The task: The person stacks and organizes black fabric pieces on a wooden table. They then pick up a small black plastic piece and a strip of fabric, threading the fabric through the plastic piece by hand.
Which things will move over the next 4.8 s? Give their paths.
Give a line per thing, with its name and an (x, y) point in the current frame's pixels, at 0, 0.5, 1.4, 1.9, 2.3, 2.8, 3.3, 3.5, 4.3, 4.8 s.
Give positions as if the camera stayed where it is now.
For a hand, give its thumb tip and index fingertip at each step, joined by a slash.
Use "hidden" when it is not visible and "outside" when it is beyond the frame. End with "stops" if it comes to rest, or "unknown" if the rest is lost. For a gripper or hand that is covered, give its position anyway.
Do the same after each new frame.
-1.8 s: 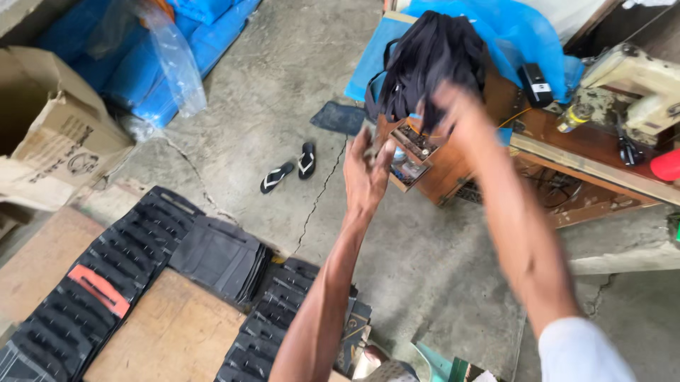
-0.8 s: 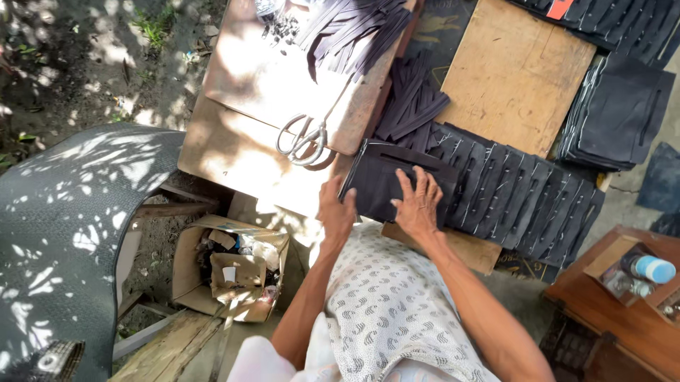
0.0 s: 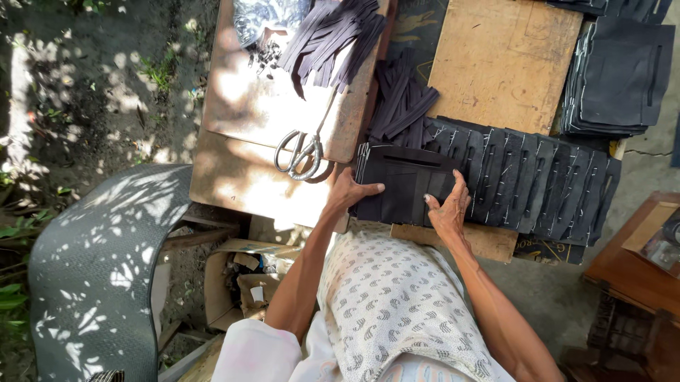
stack of black fabric panels: (406, 185) (404, 194) (324, 197) (370, 193) (505, 181) (371, 146) (351, 175) (343, 180) (314, 195) (310, 203)
left hand: (380, 189)/(359, 174) (382, 211)/(382, 182) (274, 202)/(284, 174) (269, 169)/(283, 173) (312, 186)/(302, 189) (286, 203)/(281, 199) (260, 227)/(243, 148) (257, 202)/(269, 153) (256, 201)/(246, 174) (278, 215)/(264, 177)
right hand: (427, 198)/(457, 170) (435, 201)/(462, 174) (347, 216)/(366, 193) (417, 232)/(435, 183) (520, 212)/(541, 195) (435, 189)/(425, 180) (413, 186)/(410, 178) (409, 185)/(408, 176) (360, 214)/(375, 193) (334, 225)/(356, 193)

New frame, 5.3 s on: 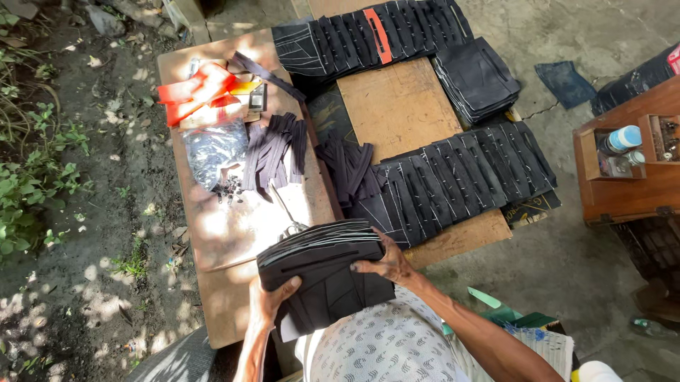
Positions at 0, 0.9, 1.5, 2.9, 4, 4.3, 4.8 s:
stack of black fabric panels: (324, 276) (428, 55) (413, 87) stops
large metal scissors: (289, 221) (289, 221) (287, 220) (238, 262) (245, 256) stops
bunch of dark purple zipper strips: (348, 170) (348, 170) (348, 170) (299, 189) (276, 201) stops
left hand: (302, 281)/(291, 268) (318, 263)/(316, 264) (301, 225)/(282, 224) (232, 251)/(223, 255) (257, 176)/(243, 168) (250, 168)/(232, 157) (337, 203)/(340, 208)
right hand: (360, 271)/(360, 235) (443, 72)/(439, 70) (370, 162)/(383, 156) (287, 187)/(289, 182) (281, 132)/(279, 125) (275, 117)/(273, 116) (351, 190)/(351, 179)

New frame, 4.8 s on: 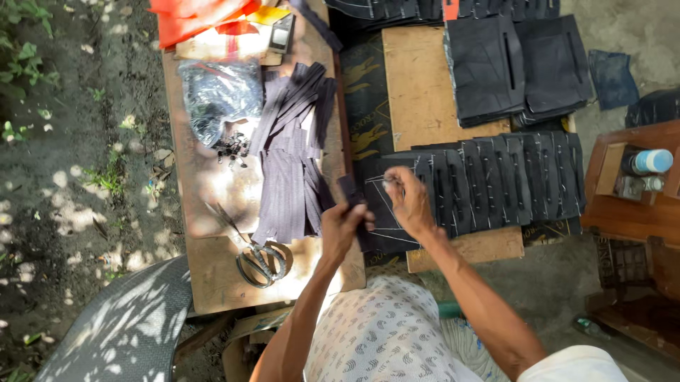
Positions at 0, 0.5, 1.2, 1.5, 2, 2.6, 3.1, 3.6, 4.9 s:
batch of black fabric panels with white lines: (471, 191) (448, 176) (464, 177) (464, 177) (464, 175) (463, 177) (463, 173) (472, 172) (460, 176)
single dark zipper strip: (352, 198) (373, 194) (389, 186) (389, 184) (392, 183) (368, 181) (375, 179) (395, 179) (397, 182)
left hand: (365, 202)/(368, 208) (377, 203)/(369, 203) (391, 195)/(384, 193) (392, 194)/(384, 193) (395, 192)/(387, 192) (376, 190)/(367, 196) (382, 188)/(371, 192) (400, 187)/(391, 192) (402, 191)/(394, 195)
right hand: (383, 187)/(385, 175) (560, 190)/(588, 185) (429, 226)/(437, 228) (436, 220)/(439, 221) (433, 216)/(440, 219) (573, 193)/(606, 190) (558, 185)/(567, 181) (586, 175)/(585, 173) (540, 187)/(544, 175)

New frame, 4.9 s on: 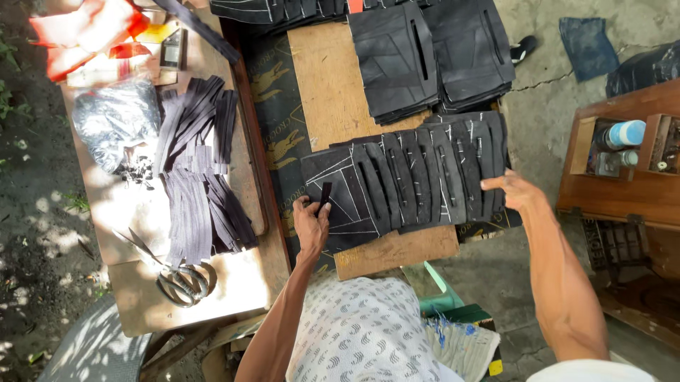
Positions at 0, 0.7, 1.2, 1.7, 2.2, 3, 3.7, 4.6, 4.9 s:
batch of black fabric panels with white lines: (404, 180) (383, 193) (363, 192) (348, 187) (357, 173) (371, 171) (362, 174) (369, 171) (371, 175)
single dark zipper strip: (324, 196) (325, 201) (332, 190) (322, 189) (310, 137) (291, 154) (299, 158) (296, 161) (302, 158)
left hand: (328, 205)/(323, 209) (328, 206)/(323, 211) (342, 195)/(335, 192) (333, 196)/(335, 196) (320, 172)/(329, 134) (322, 187)/(313, 141) (332, 183)/(317, 150) (335, 177)/(324, 153) (335, 176)/(326, 156)
right hand: (486, 186)/(496, 171) (446, 193)/(439, 177) (387, 212)/(374, 181) (355, 232)/(363, 165) (377, 211)/(382, 176) (396, 202)/(421, 175) (386, 198)/(395, 182) (384, 199)/(404, 168) (391, 192)/(403, 171)

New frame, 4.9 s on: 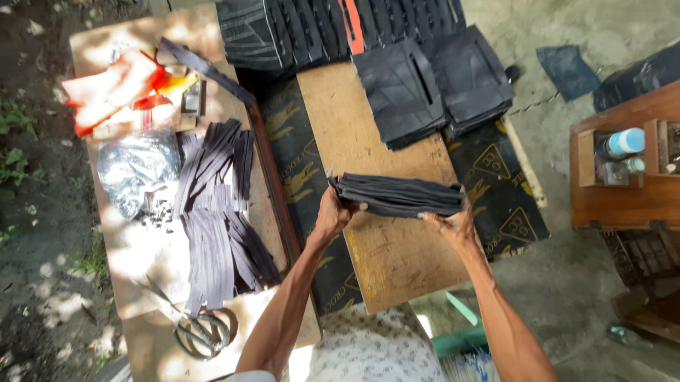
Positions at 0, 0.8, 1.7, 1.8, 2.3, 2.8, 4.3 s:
batch of black fabric panels with white lines: (399, 196) (398, 206) (426, 233) (424, 224) (433, 231) (439, 214) (439, 214)
batch of black fabric panels with one orange piece: (342, 28) (342, 28) (342, 28) (342, 28) (342, 28) (342, 28) outside
single dark zipper strip: (334, 186) hidden hidden hidden (397, 259) (322, 215) (315, 100)
left hand: (367, 200)/(356, 182) (370, 254)/(383, 242) (396, 221)/(398, 186) (392, 213)/(398, 183) (434, 219)/(416, 210) (335, 198)/(338, 211) (316, 98)/(320, 95)
right hand: (422, 210)/(432, 189) (438, 208)/(425, 203) (456, 211)/(449, 196) (448, 220)/(450, 197) (458, 206)/(465, 182) (473, 178)/(474, 158) outside

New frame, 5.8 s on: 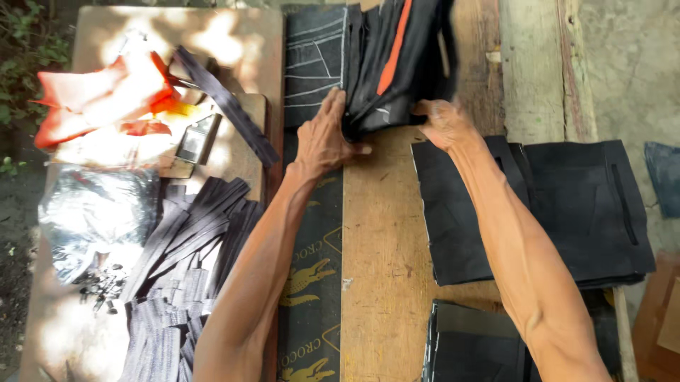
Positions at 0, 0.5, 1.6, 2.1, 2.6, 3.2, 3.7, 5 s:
batch of black fabric panels with one orange piece: (377, 62) (366, 53) (407, 191) outside (434, 370) (390, 370) (396, 350) outside
single dark zipper strip: hidden hidden hidden (318, 326) (319, 312) hidden hidden hidden
left hand: (371, 149)/(341, 86) (361, 108)/(339, 61) (328, 240)/(321, 204) (360, 314)/(355, 276) (359, 294)/(359, 256) (327, 309)/(325, 245) (346, 315)/(334, 240) (503, 379)/(498, 320)
right hand: (427, 121)/(426, 102) (407, 104)/(384, 66) (511, 233)/(467, 199) (557, 342)/(547, 291) (488, 343)/(498, 312) (431, 372)/(474, 298) (434, 331)/(462, 288) outside

